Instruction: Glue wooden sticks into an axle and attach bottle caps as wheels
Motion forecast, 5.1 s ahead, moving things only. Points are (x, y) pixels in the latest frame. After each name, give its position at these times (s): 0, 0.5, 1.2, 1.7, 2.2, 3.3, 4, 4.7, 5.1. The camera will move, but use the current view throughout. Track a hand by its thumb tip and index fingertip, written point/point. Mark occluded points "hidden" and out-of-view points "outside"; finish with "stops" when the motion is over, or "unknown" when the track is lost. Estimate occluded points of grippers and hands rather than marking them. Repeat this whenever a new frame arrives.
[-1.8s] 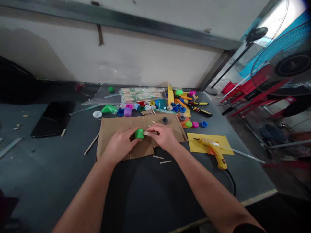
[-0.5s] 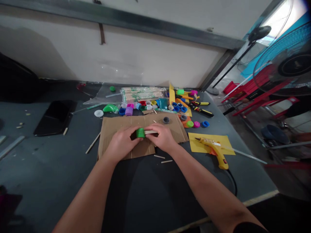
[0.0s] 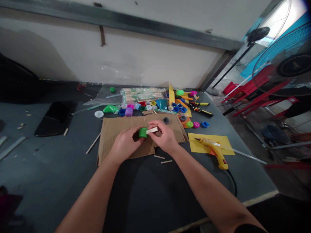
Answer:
right hand: (150, 133)/(149, 124) (149, 133)/(148, 121) (147, 133)/(146, 132) (148, 134)/(147, 134) (149, 133)/(148, 134) (151, 131)/(149, 132) (152, 131)/(149, 132) (154, 133)/(150, 131) (154, 134)/(152, 133)

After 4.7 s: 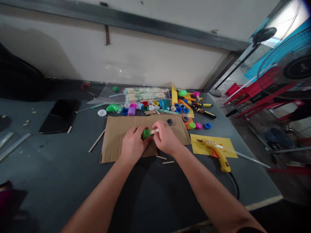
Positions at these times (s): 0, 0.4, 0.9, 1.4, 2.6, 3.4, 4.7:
green plastic bottle cap: (146, 133) (146, 133) (145, 132) (144, 130) (146, 127) stops
short wooden stick piece: (155, 131) (156, 132) (155, 130) (151, 126) (145, 121) (145, 120) hidden
left hand: (149, 136)/(148, 129) (149, 136)/(148, 130) (150, 135)/(148, 128) (149, 132)/(149, 125) (145, 129)/(145, 126) (146, 132)/(144, 114) (144, 119)/(145, 119)
right hand: (157, 133)/(153, 131) (157, 134)/(155, 133) (155, 131)/(153, 130) (151, 129)/(149, 129) (143, 123)/(145, 125) (142, 123)/(145, 125) (144, 133)/(145, 123)

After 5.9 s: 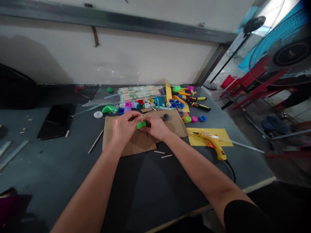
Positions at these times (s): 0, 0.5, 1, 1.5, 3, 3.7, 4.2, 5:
yellow hot glue gun: (212, 139) (212, 139) (212, 139) (213, 139) (177, 119) (159, 132) (159, 132) (157, 134)
right hand: (140, 129)/(142, 123) (140, 130)/(142, 122) (149, 123)/(148, 115) (221, 144)/(227, 145) (171, 131)/(169, 129) (154, 138)/(154, 135) (154, 138)/(154, 136) (153, 139)/(158, 140)

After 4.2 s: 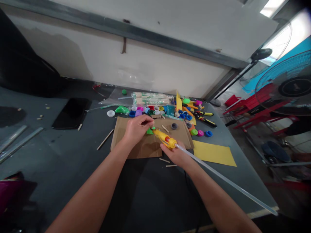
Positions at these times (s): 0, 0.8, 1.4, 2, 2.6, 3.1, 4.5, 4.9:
yellow hot glue gun: (167, 139) (166, 142) (167, 141) (175, 133) (172, 125) (174, 127) (175, 136) (169, 138)
right hand: (162, 144)/(162, 143) (161, 146)/(166, 147) (162, 146)/(165, 146) (171, 136)/(169, 142) (169, 123)/(169, 132) (172, 126)/(170, 134) (168, 137)/(165, 144) (160, 142)/(162, 149)

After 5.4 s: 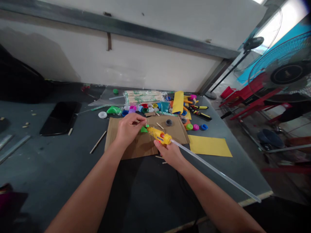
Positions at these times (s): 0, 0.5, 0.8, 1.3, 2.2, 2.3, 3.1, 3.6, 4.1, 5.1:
yellow hot glue gun: (162, 137) (164, 138) (167, 135) (169, 132) (217, 140) (225, 146) (212, 149) stops
left hand: (145, 121)/(145, 121) (144, 121)/(145, 121) (145, 121)/(145, 121) (145, 121)/(145, 121) (145, 120)/(144, 120) (145, 120)/(145, 120) (144, 120)/(146, 119) (145, 121)/(145, 116) (139, 123)/(142, 116) (148, 129)/(148, 124)
right hand: (155, 141)/(157, 144) (157, 142)/(160, 146) (158, 137)/(159, 145) (163, 133)/(161, 139) (219, 147)/(210, 143) (222, 154)/(217, 150) (215, 154)/(217, 158) (156, 135)/(156, 125) (147, 132)/(148, 124) (147, 132)/(151, 125)

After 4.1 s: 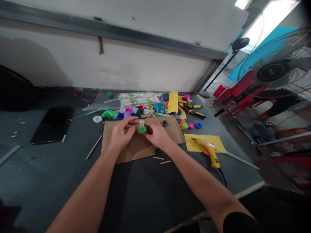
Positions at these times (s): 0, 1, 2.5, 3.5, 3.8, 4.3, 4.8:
yellow hot glue gun: (208, 146) (208, 146) (208, 146) (173, 127) (171, 128) (168, 128) (165, 130)
left hand: (135, 126)/(137, 118) (144, 131)/(144, 126) (144, 134)/(143, 128) stops
right hand: (143, 134)/(144, 126) (144, 134)/(148, 126) (214, 151)/(220, 156) (170, 133)/(168, 133) (171, 134)/(167, 133) (162, 134)/(162, 135) (160, 135)/(162, 142)

